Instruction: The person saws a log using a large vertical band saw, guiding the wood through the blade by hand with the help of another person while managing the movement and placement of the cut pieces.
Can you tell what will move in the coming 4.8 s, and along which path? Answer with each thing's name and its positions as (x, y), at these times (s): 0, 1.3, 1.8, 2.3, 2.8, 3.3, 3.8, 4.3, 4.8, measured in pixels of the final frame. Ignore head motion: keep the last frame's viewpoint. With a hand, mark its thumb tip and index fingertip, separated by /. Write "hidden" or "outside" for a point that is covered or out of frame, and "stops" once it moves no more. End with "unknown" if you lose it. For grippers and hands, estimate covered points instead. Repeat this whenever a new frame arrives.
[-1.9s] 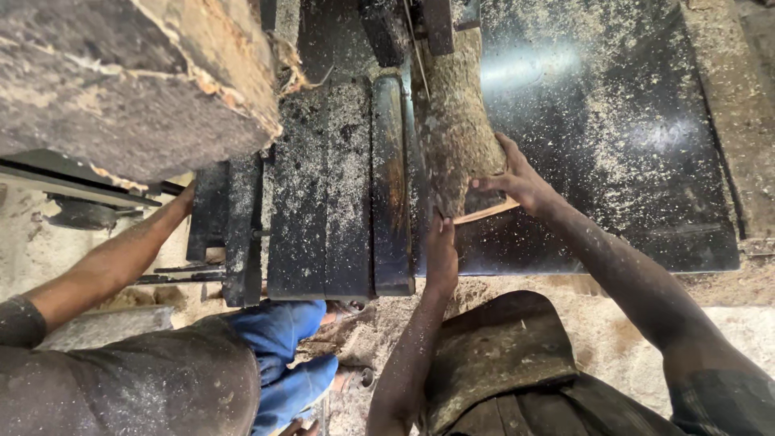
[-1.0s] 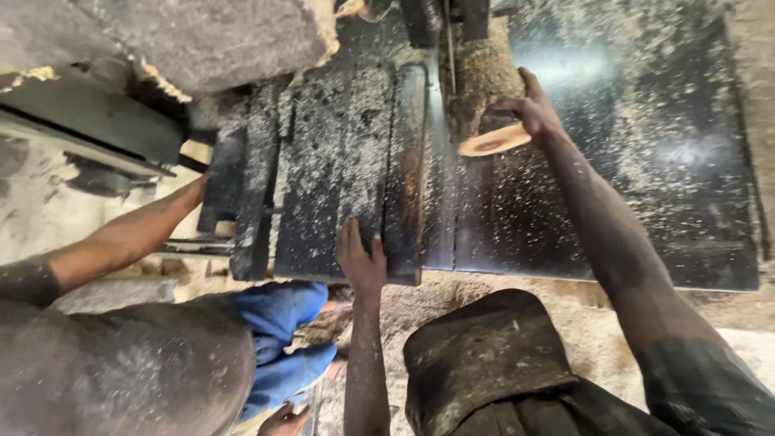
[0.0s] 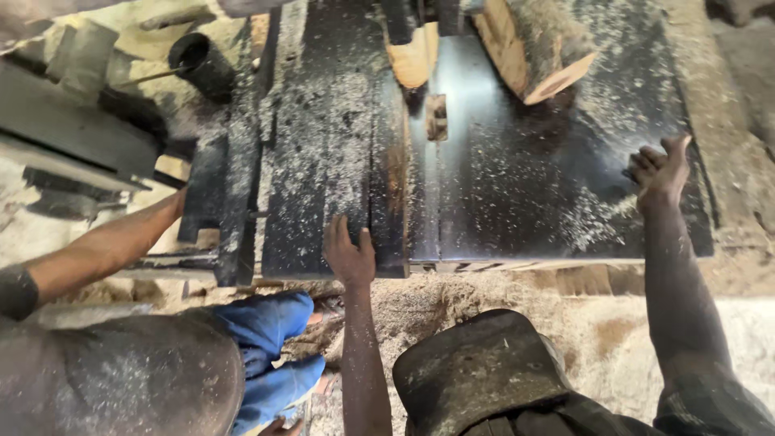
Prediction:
pale mottled log: (533, 42) (488, 375) (472, 359) (464, 339) (466, 309) (458, 276) (451, 242) (446, 203) (444, 175)
left hand: (364, 229)/(343, 217) outside outside outside outside/(433, 423) outside/(430, 389) (462, 434)/(421, 348) (452, 375)/(417, 305) (454, 325)/(419, 268)
right hand: (690, 132)/(661, 136) outside outside/(524, 423) outside/(522, 403) outside/(524, 389) outside/(521, 387) outside/(512, 341) (486, 385)/(508, 297) (485, 332)/(506, 254)

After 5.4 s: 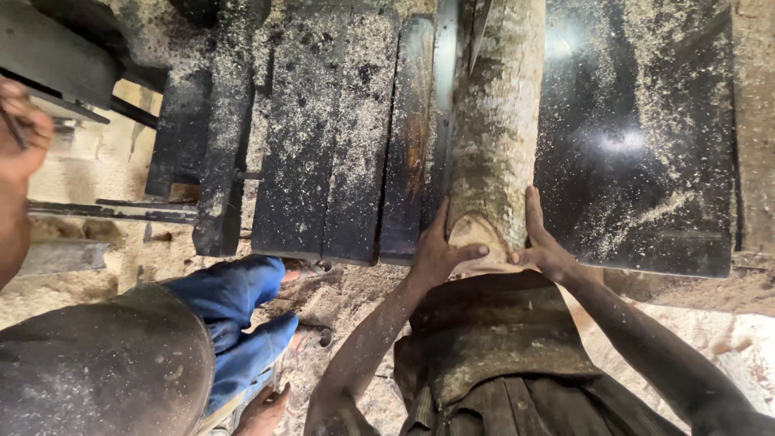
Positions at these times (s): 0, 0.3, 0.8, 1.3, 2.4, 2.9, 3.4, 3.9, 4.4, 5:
pale mottled log: (496, 127) (503, 112) (525, 90) (512, 71) (564, 46) (564, 46) (547, 239) (435, 408) (414, 341) (418, 302)
long dark guide bar: (408, 139) (408, 139) (408, 139) (408, 139) (405, 244) (395, 173) stops
left hand: (488, 252)/(446, 199) (491, 216)/(457, 168) (490, 185)/(457, 164) (404, 272)/(405, 268) (415, 355)/(372, 351) (432, 288)/(411, 281) (490, 307)/(506, 301) outside (376, 435)/(400, 434) (385, 411)/(405, 408)
right hand: (514, 260)/(534, 190) (513, 222)/(534, 159) (532, 137)/(541, 111) (540, 83)/(538, 66) (409, 335)/(426, 271) (453, 237)/(456, 183) (516, 275)/(577, 222) outside/(480, 384) (409, 409)/(463, 349) (418, 378)/(466, 322)

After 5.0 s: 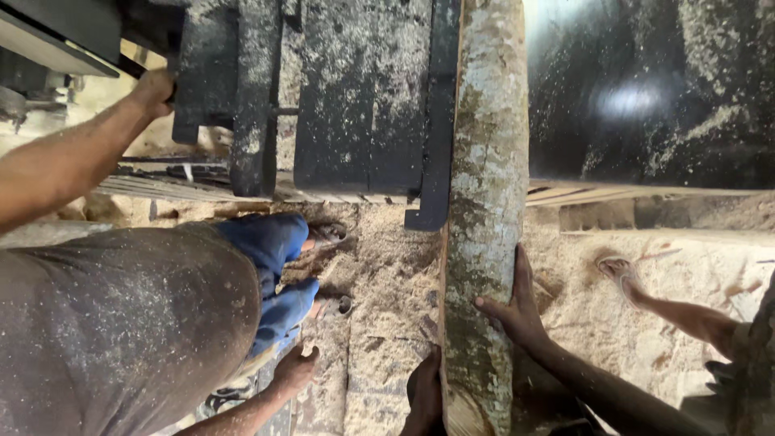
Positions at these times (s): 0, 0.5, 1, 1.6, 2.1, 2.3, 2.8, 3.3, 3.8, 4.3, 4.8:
pale mottled log: (484, 212) (489, 167) (495, 131) (503, 83) (521, 37) (527, 24) (523, 35) (514, 6) (518, 27) outside outside
left hand: (433, 351)/(451, 350) (461, 308)/(425, 257) (490, 268)/(450, 210) (490, 206)/(452, 158) (485, 196)/(462, 153) (481, 217)/(464, 169) (499, 212)/(458, 179) (494, 159)/(460, 130) (490, 108)/(459, 86) (482, 64)/(458, 51) (460, 22)/(443, 14)
right hand: (477, 302)/(521, 245) (476, 277)/(525, 222) (480, 247)/(525, 195) (502, 218)/(531, 169) (526, 260)/(532, 168) (518, 241)/(529, 154) (511, 221)/(527, 180) (509, 172)/(528, 135) (508, 123)/(528, 95) (530, 93)/(537, 85) (584, 131)/(616, 112)

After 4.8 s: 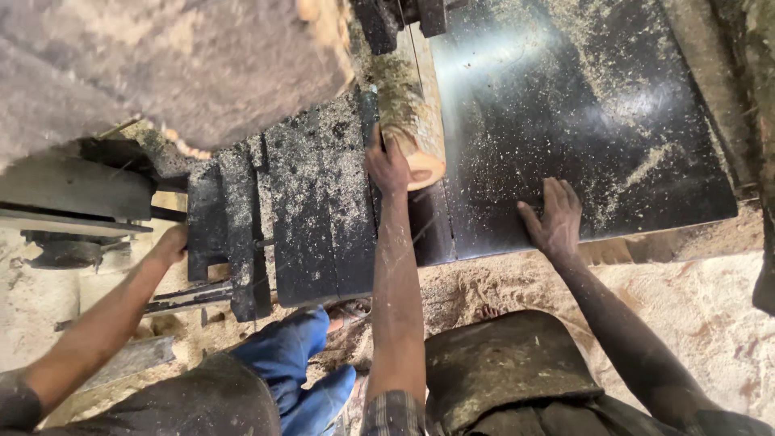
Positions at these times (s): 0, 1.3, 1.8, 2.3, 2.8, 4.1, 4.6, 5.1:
pale mottled log: (408, 103) (432, 78) hidden hidden hidden hidden hidden hidden
long dark guide bar: (371, 170) (394, 207) (437, 322) (384, 190) stops
thin bark-backed wood slab: hidden (601, 193) (601, 193) (601, 193) (557, 292) (446, 194) (435, 139) (445, 96)
left hand: (388, 137)/(376, 128) (428, 319)/(394, 312) outside/(456, 414) (483, 325)/(463, 307) (518, 378)/(509, 351) (474, 324)/(455, 300) (454, 240)/(440, 219) (493, 255)/(477, 226)
right hand: (523, 206)/(552, 179) (447, 294)/(463, 261) (441, 395)/(462, 341) (438, 231)/(450, 177) (546, 322)/(545, 285) (444, 231)/(476, 197) (442, 193)/(462, 160) outside

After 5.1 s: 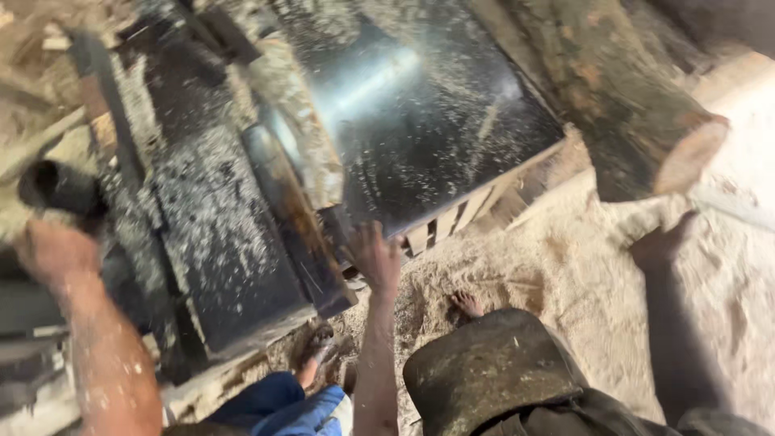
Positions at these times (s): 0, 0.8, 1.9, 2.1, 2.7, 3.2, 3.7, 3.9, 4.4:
dark rough-barked log: (612, 91) (534, 55) (472, 173) (476, 182) (499, 330) (489, 365) (474, 366) (464, 355) (442, 323)
left hand: (399, 235)/(374, 216) (614, 191)/(618, 163) (462, 277)/(489, 269) (469, 271)/(484, 259) (500, 431)/(523, 407) outside outside outside outside
right hand: (707, 205)/(658, 203) (704, 168)/(641, 150) (575, 263)/(539, 241) (563, 245)/(524, 254) outside/(603, 396) outside/(592, 435) outside outside outside/(546, 405)

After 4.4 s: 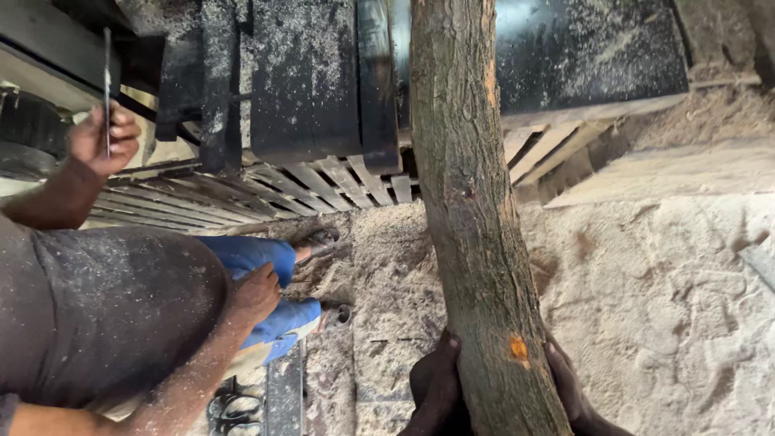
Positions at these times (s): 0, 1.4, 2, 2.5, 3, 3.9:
dark rough-barked log: (470, 212) (460, 114) (457, 77) (444, 47) (449, 37) outside
left hand: (453, 335)/(463, 327) (436, 218)/(460, 224) (430, 171)/(456, 182) (422, 127)/(435, 144) (419, 68)/(430, 89) (378, 1)/(385, 16)
right hand: (547, 344)/(530, 318) (527, 218)/(516, 205) (518, 165)/(504, 165) (501, 129)/(489, 125) (499, 92)/(482, 100) outside/(456, 9)

